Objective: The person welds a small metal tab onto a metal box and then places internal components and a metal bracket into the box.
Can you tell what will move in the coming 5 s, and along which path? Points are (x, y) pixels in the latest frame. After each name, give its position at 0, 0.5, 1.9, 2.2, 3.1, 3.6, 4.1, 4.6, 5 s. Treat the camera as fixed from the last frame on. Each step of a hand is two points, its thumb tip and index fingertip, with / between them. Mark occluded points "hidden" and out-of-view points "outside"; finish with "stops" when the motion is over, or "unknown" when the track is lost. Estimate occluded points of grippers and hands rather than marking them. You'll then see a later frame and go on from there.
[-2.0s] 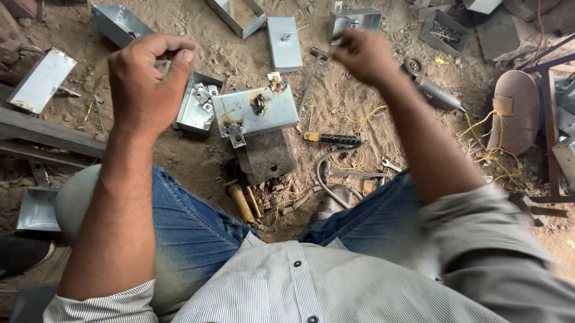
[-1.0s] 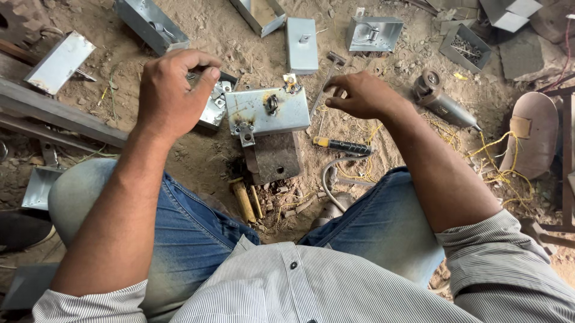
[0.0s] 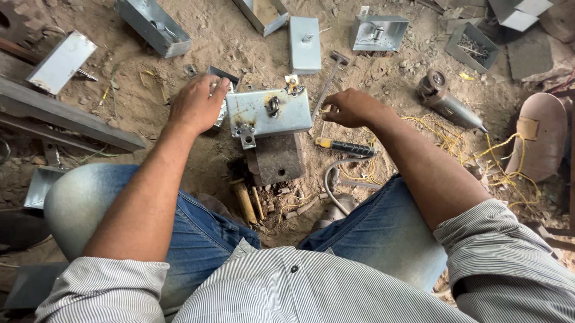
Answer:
left hand: (226, 82)/(217, 82) (219, 86)/(210, 88) (227, 79)/(215, 64) (218, 69)/(213, 56) (214, 73)/(215, 75) (221, 85)/(220, 94) (217, 84)/(216, 92) (213, 80)/(229, 103) (214, 80)/(224, 99)
right hand: (321, 119)/(323, 107) (322, 119)/(321, 110) (316, 128)/(308, 118) (316, 127)/(308, 116) (306, 122)/(309, 117) (307, 118)/(304, 118) (305, 124)/(300, 120) (307, 131)/(302, 114) (307, 130)/(302, 112)

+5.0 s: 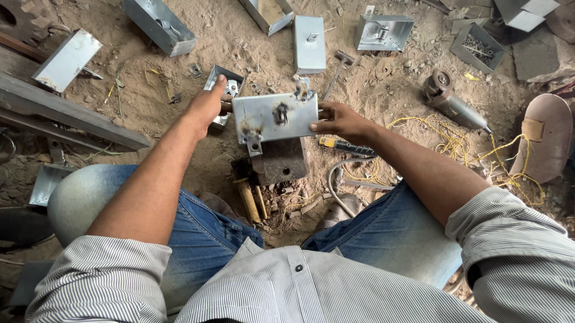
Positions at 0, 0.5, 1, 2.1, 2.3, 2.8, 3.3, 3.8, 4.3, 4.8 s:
metal box with welded tabs: (276, 118) (274, 110) (275, 95) (325, 89) (402, 72) (427, 95) (496, 190) (456, 254) outside hidden
left hand: (220, 77)/(230, 97) (224, 81)/(220, 96) (216, 64)/(229, 81) (212, 59)/(231, 60) (204, 50)/(221, 53) (212, 46)/(221, 49) (220, 62)/(231, 63) (225, 67)/(233, 66) unknown
right hand: (313, 128)/(307, 110) (316, 115)/(311, 116) (319, 101)/(312, 98) (356, 93)/(368, 77) (389, 91)/(421, 67) (439, 92)/(455, 89) (503, 192)/(503, 193) (493, 251)/(487, 250) outside (510, 113)/(507, 90)

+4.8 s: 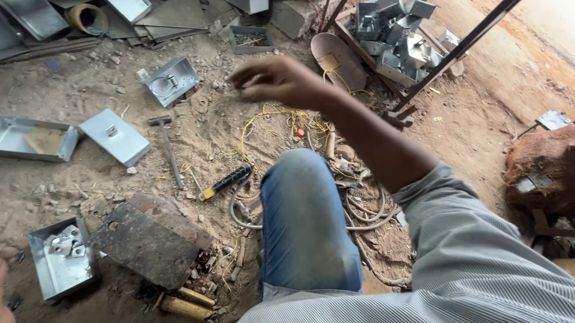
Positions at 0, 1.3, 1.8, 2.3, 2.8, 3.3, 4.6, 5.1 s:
open metal box with shackle: outside outside outside outside outside outside hidden (37, 306)
right hand: (245, 98)/(232, 83) (179, 256)/(147, 250) (173, 258)/(148, 250) (165, 258)/(138, 250) (176, 227)/(147, 219) (193, 222)/(170, 212) (183, 220)/(159, 206) (183, 218)/(158, 202)

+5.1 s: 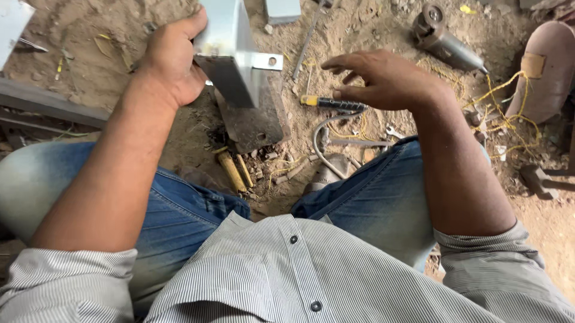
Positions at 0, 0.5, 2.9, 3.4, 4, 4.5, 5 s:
open metal box with shackle: (226, 49) (280, 56) hidden (257, 110) (250, 81) (237, 87) (221, 100)
small open-ended wrench: (396, 134) (396, 134) (396, 134) (396, 134) (402, 150) (467, 90) (286, 67)
left hand: (198, 8)/(222, 13) (283, 47)/(299, 49) unknown
right hand: (337, 94)/(327, 62) (298, 100)/(302, 28) (447, 182)/(448, 179) (409, 168)/(413, 165) (413, 152)/(417, 151) (455, 103)/(451, 103) (275, 105)/(286, 76)

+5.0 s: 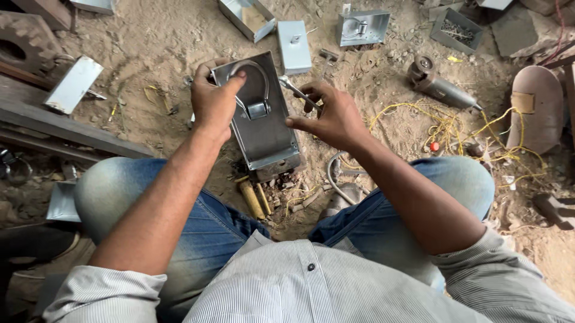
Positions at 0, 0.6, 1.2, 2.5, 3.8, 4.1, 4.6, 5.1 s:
open metal box with shackle: (257, 111) (289, 138) (269, 111) (276, 116) stops
small open-ended wrench: (299, 92) (299, 102) (274, 121) (264, 121) (274, 125) (267, 125) stops
left hand: (243, 74)/(229, 61) (257, 121)/(245, 90) (234, 120)/(220, 96) (242, 118)/(227, 92) (242, 116)/(230, 93) (242, 117)/(230, 94) (240, 118)/(232, 97) (242, 122)/(227, 93)
right hand: (293, 122)/(302, 98) (305, 130)/(302, 113) (301, 124)/(302, 121) (290, 129)/(295, 135) (306, 132)/(297, 129) (298, 133)/(287, 129) (284, 132)/(285, 130) (291, 135)/(290, 128)

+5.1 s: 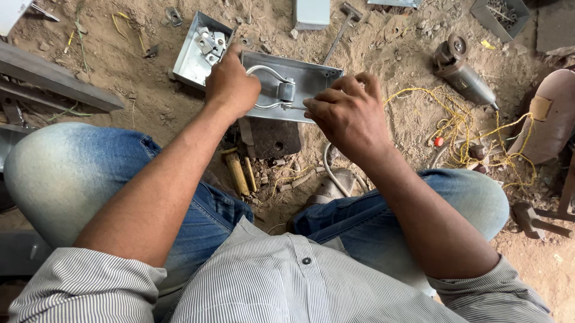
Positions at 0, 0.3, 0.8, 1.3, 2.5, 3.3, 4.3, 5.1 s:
small open-ended wrench: (297, 107) (300, 106) (303, 105) (296, 107) (303, 107) (297, 100) (286, 105) (309, 114)
left hand: (250, 86)/(237, 47) (245, 87)/(239, 47) (247, 83)/(238, 45) (244, 86)/(248, 55) (245, 78)/(248, 48) (236, 77)/(231, 39) (254, 79)/(260, 49) (250, 78)/(253, 47)
right hand: (308, 114)/(307, 105) (310, 113)/(308, 102) (316, 117)/(311, 106) (322, 111)/(301, 105) (318, 115)/(320, 114) (312, 102)/(308, 99) (306, 112)/(315, 119) (326, 113)/(325, 117)

